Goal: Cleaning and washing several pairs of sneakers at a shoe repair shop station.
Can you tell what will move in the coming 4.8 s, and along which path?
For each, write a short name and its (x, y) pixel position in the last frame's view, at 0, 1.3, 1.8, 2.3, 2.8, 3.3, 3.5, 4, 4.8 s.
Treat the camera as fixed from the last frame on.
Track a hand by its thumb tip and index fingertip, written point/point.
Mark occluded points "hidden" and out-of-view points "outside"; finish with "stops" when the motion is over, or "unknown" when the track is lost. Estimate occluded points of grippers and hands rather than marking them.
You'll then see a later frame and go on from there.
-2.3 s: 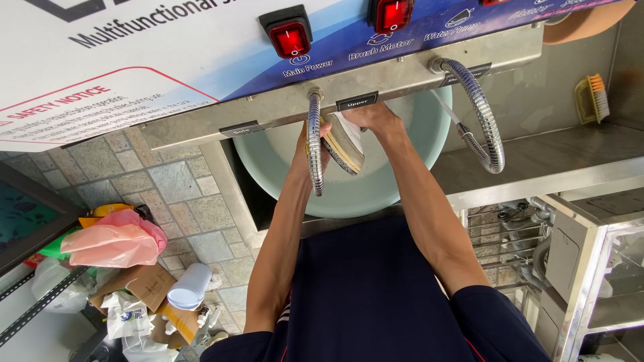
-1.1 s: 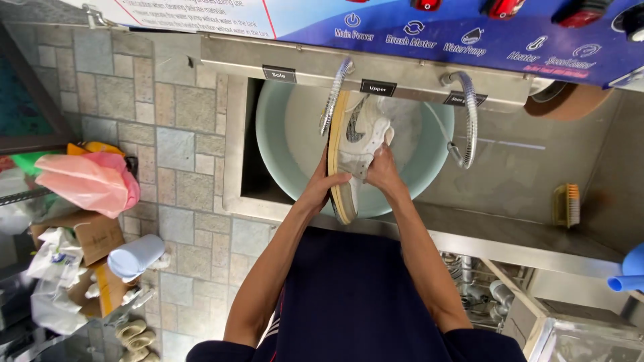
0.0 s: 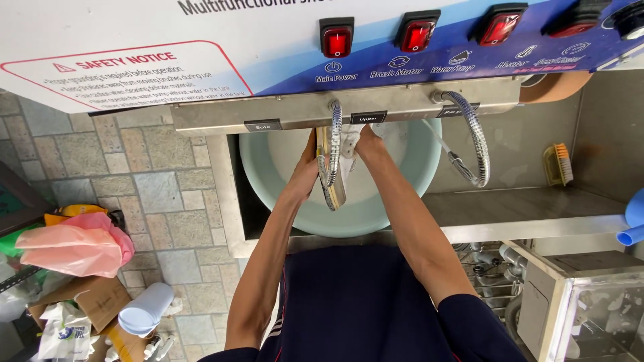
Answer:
white and grey sneaker with yellowed sole: (338, 156) (339, 169) (337, 173) (340, 177) (336, 178) (336, 180) (336, 177) (340, 168) (339, 182)
left hand: (333, 156)/(315, 128) (334, 167)/(320, 133) (329, 148)/(331, 142) (337, 157)/(316, 136) (324, 195)/(319, 161) (327, 202)/(324, 172) (327, 191)/(321, 154) (327, 149)/(332, 152) (335, 209)/(323, 168)
right hand: (342, 131)/(345, 127) (348, 146)/(348, 139) (348, 127)/(353, 118) (344, 131)/(347, 123) (353, 146)/(344, 138) (356, 166)/(360, 142) (344, 159)/(355, 139) (340, 128)/(346, 113) (367, 184)/(367, 166)

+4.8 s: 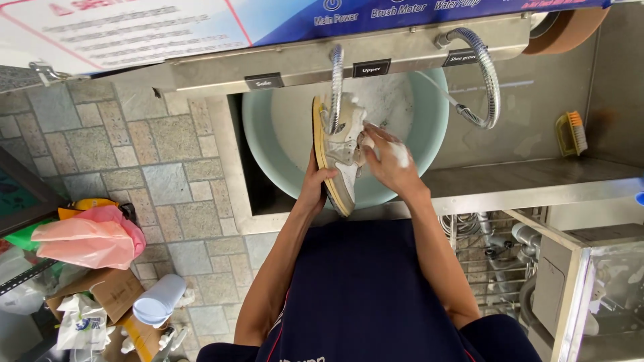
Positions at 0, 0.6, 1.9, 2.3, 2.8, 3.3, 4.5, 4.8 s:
white and grey sneaker with yellowed sole: (339, 149) (324, 137) (328, 143) (326, 145) (330, 150) (336, 156) (350, 116) (350, 119)
flexible chrome water hose: (336, 88) (346, 90) (347, 106) (349, 105) (353, 103) (354, 85) (336, 88) (336, 88)
left hand: (336, 175)/(323, 137) (334, 171)/(301, 122) (336, 183)/(307, 127) (337, 191)/(307, 132) (328, 181)/(311, 135) (310, 158)/(340, 147) (347, 102)/(340, 88) (344, 101)/(343, 103)
right hand: (367, 149)/(367, 132) (316, 132)/(321, 117) (323, 149)/(330, 153) (327, 147)/(333, 151) (326, 155)/(335, 150) (329, 123)/(332, 123) (356, 91)/(352, 91) (354, 90)/(352, 91)

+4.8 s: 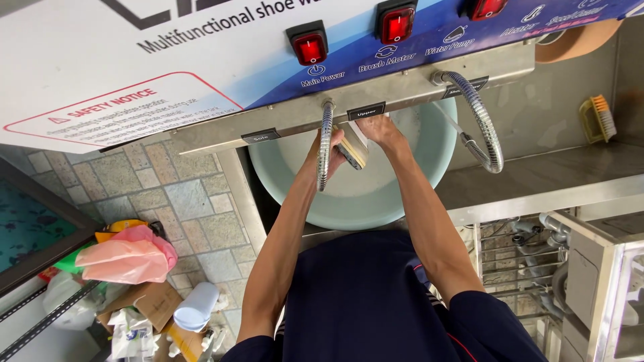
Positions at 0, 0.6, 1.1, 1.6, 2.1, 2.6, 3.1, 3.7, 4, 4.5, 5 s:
white and grey sneaker with yellowed sole: (351, 141) (351, 143) (350, 146) (351, 158) (345, 167) (344, 161) (339, 144) (346, 139) (346, 161) stops
left hand: (342, 130)/(343, 126) (340, 127)/(354, 130) (348, 150)/(338, 129) (341, 176)/(351, 159) (307, 187)/(340, 170) (300, 166)/(334, 167) (311, 163)/(323, 159) (355, 169)/(341, 147) (330, 164)/(328, 153) (336, 176)/(330, 154) (337, 187)/(328, 162)
right hand: (353, 109)/(351, 109) (349, 105)/(352, 107) (368, 120)/(362, 118) (363, 154)/(356, 145) (380, 151)/(392, 130) (377, 143)/(377, 136) (380, 126)/(371, 115) (385, 122)/(375, 116) (365, 133)/(362, 122) (381, 131)/(364, 124) (392, 123)/(385, 133)

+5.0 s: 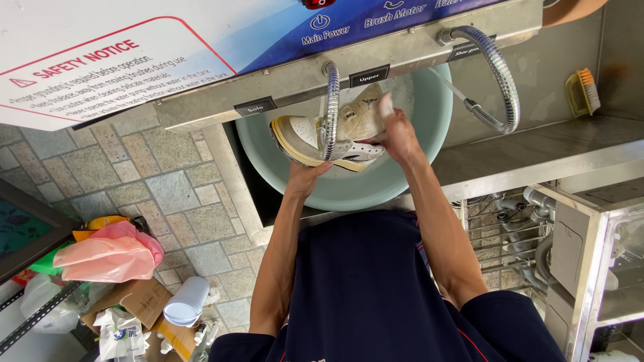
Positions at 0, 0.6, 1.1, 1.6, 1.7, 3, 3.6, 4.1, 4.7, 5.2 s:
white and grey sneaker with yellowed sole: (337, 134) (345, 140) (335, 133) (345, 140) (344, 145) (352, 129) (350, 132) (343, 133) (345, 124) (351, 116)
left hand: (330, 165)/(319, 139) (349, 173)/(312, 127) (345, 163)/(297, 135) (308, 166)/(309, 145) (315, 143)/(307, 121) (324, 99)/(319, 95) (318, 102)/(312, 95) (340, 112)/(335, 99) (320, 99)/(317, 92) (312, 93)/(310, 86)
right hand: (385, 95)/(377, 108) (389, 85)/(390, 99) (343, 137)/(356, 103) (366, 112)/(359, 117) (362, 113)/(357, 121) (364, 89)/(369, 75) (358, 89)/(358, 88) (365, 74)/(363, 73) (353, 106)/(356, 93) (378, 77)/(367, 78)

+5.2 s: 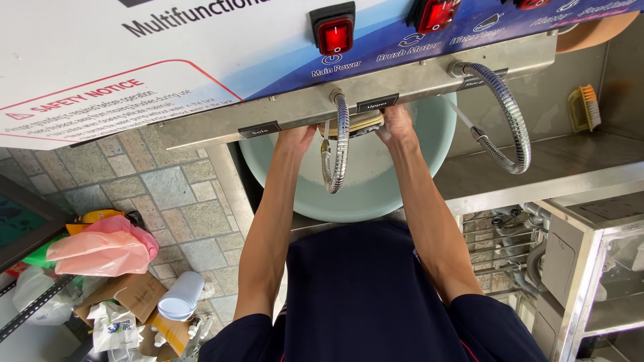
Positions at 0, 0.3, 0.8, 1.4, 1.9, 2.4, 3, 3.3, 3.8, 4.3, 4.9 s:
white and grey sneaker with yellowed sole: (354, 125) (364, 127) (353, 130) (347, 145) (347, 150) (344, 153) (343, 144) (346, 144) (341, 135) (333, 137) (356, 146)
left hand: (315, 100)/(313, 93) (320, 114)/(320, 102) (304, 110)/(309, 97) (325, 133)/(327, 117) (333, 147)/(332, 141) (327, 143)/(326, 139) (316, 179)/(321, 168) (319, 183)/(326, 175) (315, 172)/(308, 160) (297, 148)/(289, 142) (320, 89)/(318, 84)
right hand: (383, 87)/(372, 86) (396, 87)/(379, 87) (375, 104)/(378, 91) (352, 134)/(356, 114) (366, 129)/(365, 130) (354, 137)/(356, 131) (355, 178)/(344, 171) (359, 185)/(352, 182) (359, 114)/(392, 86) (372, 136)/(380, 118) (368, 180)/(374, 164)

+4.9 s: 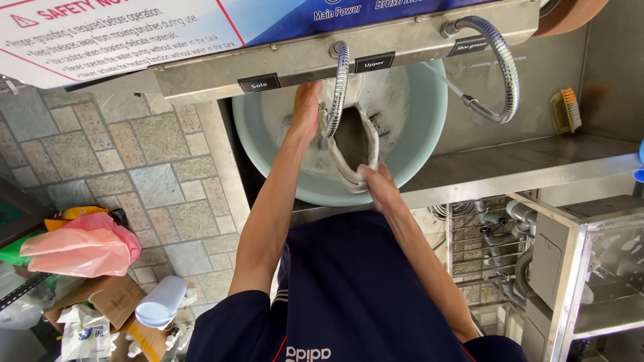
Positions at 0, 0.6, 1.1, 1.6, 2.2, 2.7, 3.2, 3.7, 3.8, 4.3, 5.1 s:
white and grey sneaker with yellowed sole: (350, 135) (352, 137) (354, 136) (354, 136) (355, 137) (358, 136) (364, 131) (367, 125) (367, 126) (366, 137) (365, 135)
left hand: (318, 76)/(316, 73) (335, 93)/(323, 66) (346, 86)/(338, 78) (337, 81)/(327, 82) (327, 82)/(326, 72) (327, 85)/(323, 71) (334, 82)/(331, 74) (328, 72)/(328, 70) (333, 80)/(329, 71) (360, 96)/(338, 103) (349, 82)/(342, 81)
right hand: (361, 167)/(367, 154) (360, 188)/(374, 159) (361, 183)/(371, 155) (363, 183)/(371, 156) (366, 182)/(386, 159) (374, 175)/(389, 145) (382, 167)/(394, 139) (385, 158)/(404, 125) (386, 163)/(404, 129) (383, 177)/(385, 160) (382, 167)/(393, 150)

